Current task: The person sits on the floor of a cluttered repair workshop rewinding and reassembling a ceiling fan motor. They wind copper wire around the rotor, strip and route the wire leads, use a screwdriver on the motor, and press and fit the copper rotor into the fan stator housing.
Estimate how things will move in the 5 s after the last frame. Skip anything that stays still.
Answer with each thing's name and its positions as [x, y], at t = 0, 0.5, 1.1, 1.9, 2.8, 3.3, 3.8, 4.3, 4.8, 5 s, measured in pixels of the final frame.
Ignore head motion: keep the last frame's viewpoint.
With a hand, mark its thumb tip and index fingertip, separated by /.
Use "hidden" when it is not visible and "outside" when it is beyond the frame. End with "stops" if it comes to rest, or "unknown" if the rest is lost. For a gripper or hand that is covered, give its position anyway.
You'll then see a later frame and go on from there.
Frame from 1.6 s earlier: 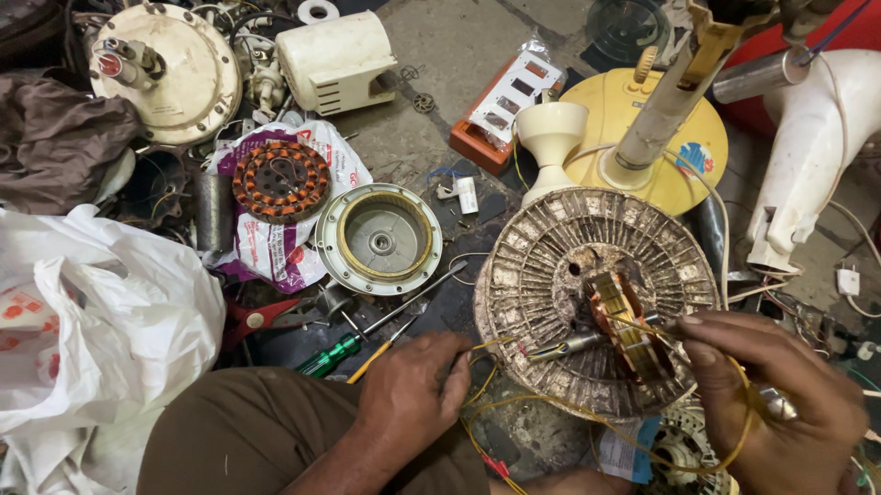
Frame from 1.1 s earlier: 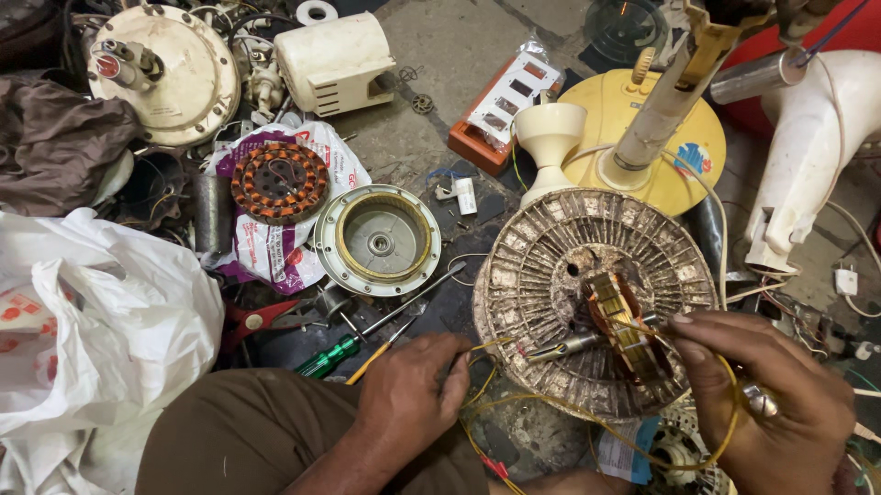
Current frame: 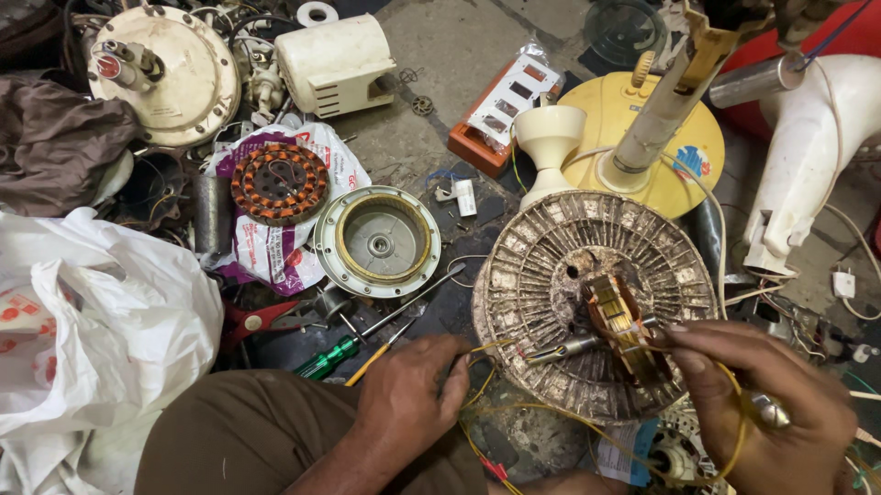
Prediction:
copper-wound motor core with shaft: [622, 329] [622, 329] [622, 329] [652, 335] stops
yellow-handled screwdriver: [764, 406] [766, 414] [773, 408] [782, 400] [774, 397] [772, 385] [776, 374] [773, 368] stops
yellow wire lead: [479, 348] [478, 347] [508, 331] [567, 294] stops
yellow wire lead: [720, 364] [723, 370] [649, 332] [576, 295] stops
left hand: [464, 367]/[464, 348] [462, 364]/[460, 350] [502, 340]/[508, 343] [569, 311]/[581, 312] stops
right hand: [680, 350]/[681, 331] [691, 366]/[693, 345] [578, 442]/[582, 399] [704, 360]/[726, 350] [698, 368]/[722, 353] [699, 358]/[721, 343] [698, 349]/[712, 332] stops

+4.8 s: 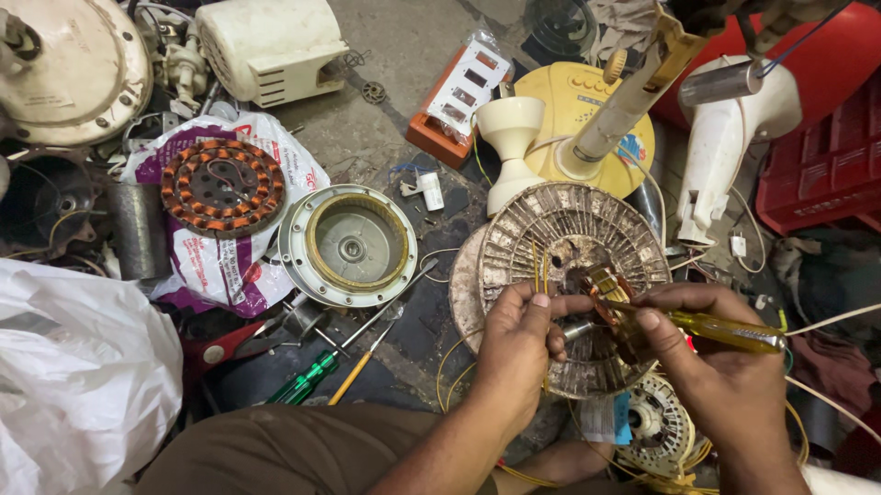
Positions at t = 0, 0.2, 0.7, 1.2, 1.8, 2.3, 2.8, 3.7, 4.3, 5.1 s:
copper-wound motor core with shaft: [617, 308] [618, 307] [615, 307] [617, 309] [619, 314] [594, 317] [602, 318] [591, 282] stops
yellow-handled screwdriver: [713, 327] [713, 327] [712, 327] [715, 328] [793, 312] [587, 292] [580, 290] [615, 258] [543, 393] [655, 432]
yellow wire lead: [535, 281] [535, 280] [536, 280] [537, 282] [526, 279] [512, 275] [513, 274] [504, 275] [508, 318] [621, 375]
yellow wire lead: [545, 281] [544, 280] [545, 280] [546, 282] [536, 279] [521, 275] [523, 274] [511, 275] [511, 359] [635, 374]
left hand: [541, 295]/[551, 297] [540, 295]/[550, 297] [540, 297]/[552, 296] [541, 298]/[552, 298] [534, 295]/[542, 295] [520, 291]/[530, 289] [521, 289]/[530, 288] [513, 288]/[519, 283] [504, 329]/[512, 322] [513, 239]/[507, 237]
right hand: [649, 318]/[657, 302] [649, 317]/[657, 300] [647, 317]/[657, 300] [647, 317]/[655, 301] [740, 289]/[733, 290] [587, 321]/[599, 281] [603, 308]/[605, 281] [590, 289]/[598, 257] [509, 382]/[516, 364] [622, 402]/[614, 403]

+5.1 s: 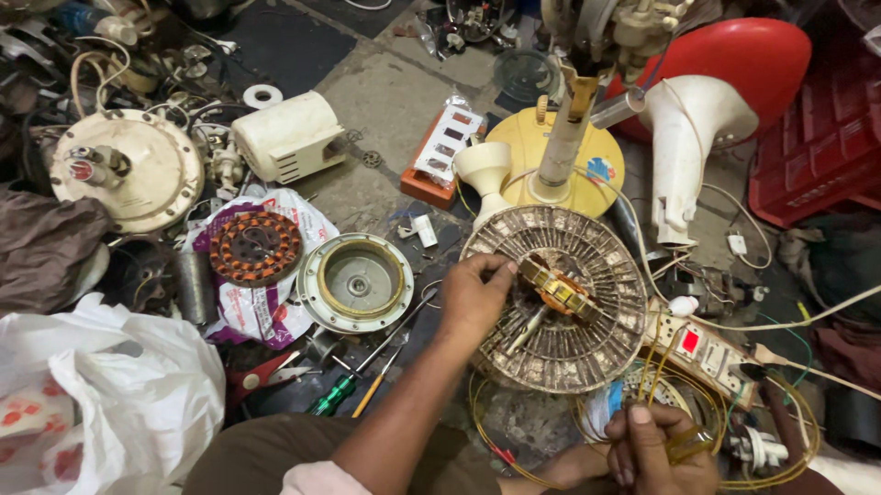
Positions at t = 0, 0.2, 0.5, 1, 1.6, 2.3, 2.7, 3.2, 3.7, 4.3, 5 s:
yellow-handled screwdriver: [684, 444] [677, 437] [591, 415] [648, 448] [581, 420] stops
yellow wire lead: [640, 388] [627, 384] [535, 357] [458, 365] [477, 287] [495, 291] stops
yellow wire lead: [654, 385] [642, 381] [551, 364] [600, 407] [537, 393] stops
left hand: [513, 268]/[509, 267] [502, 262]/[501, 262] [533, 380]/[541, 383] [456, 275]/[452, 277] [471, 294]/[466, 291] [485, 304]/[480, 297] stops
right hand: [645, 416]/[638, 418] [631, 412]/[627, 410] [548, 398]/[546, 397] [615, 421]/[615, 416] [549, 411]/[545, 430] stops

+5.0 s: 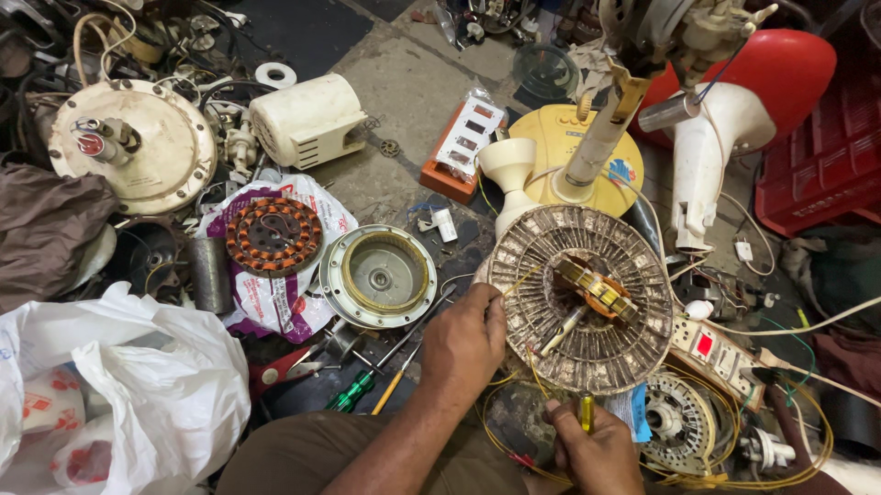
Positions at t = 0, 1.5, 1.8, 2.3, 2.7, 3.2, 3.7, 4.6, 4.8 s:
copper-wound motor core with shaft: [595, 290] [595, 290] [595, 290] [595, 290] [586, 278] [600, 281] [563, 312] [570, 316] [573, 319]
yellow-handled screwdriver: [586, 412] [586, 412] [598, 428] [579, 373] [606, 280] [680, 288] [618, 313] [622, 309] [675, 317]
yellow wire lead: [511, 290] [512, 291] [491, 287] [488, 333] [490, 322] [475, 261] [519, 246] [538, 255] [533, 254]
yellow wire lead: [542, 389] [541, 389] [555, 384] [509, 384] [506, 354] [481, 261] [523, 246] [544, 256] [537, 255]
left hand: [500, 302]/[494, 296] [501, 305]/[495, 302] [492, 308]/[488, 309] [493, 346]/[493, 342] [499, 335]/[498, 329] [479, 283]/[487, 288] [519, 260]/[515, 256] [538, 272]/[534, 272] [533, 268]/[530, 268]
right hand: [553, 406]/[553, 429] [553, 404]/[551, 426] [561, 404]/[560, 425] [556, 354]/[559, 340] [585, 313]/[607, 265] [627, 310]/[633, 275] [586, 320]/[578, 300] [622, 322]/[600, 305] [627, 310]/[626, 290]

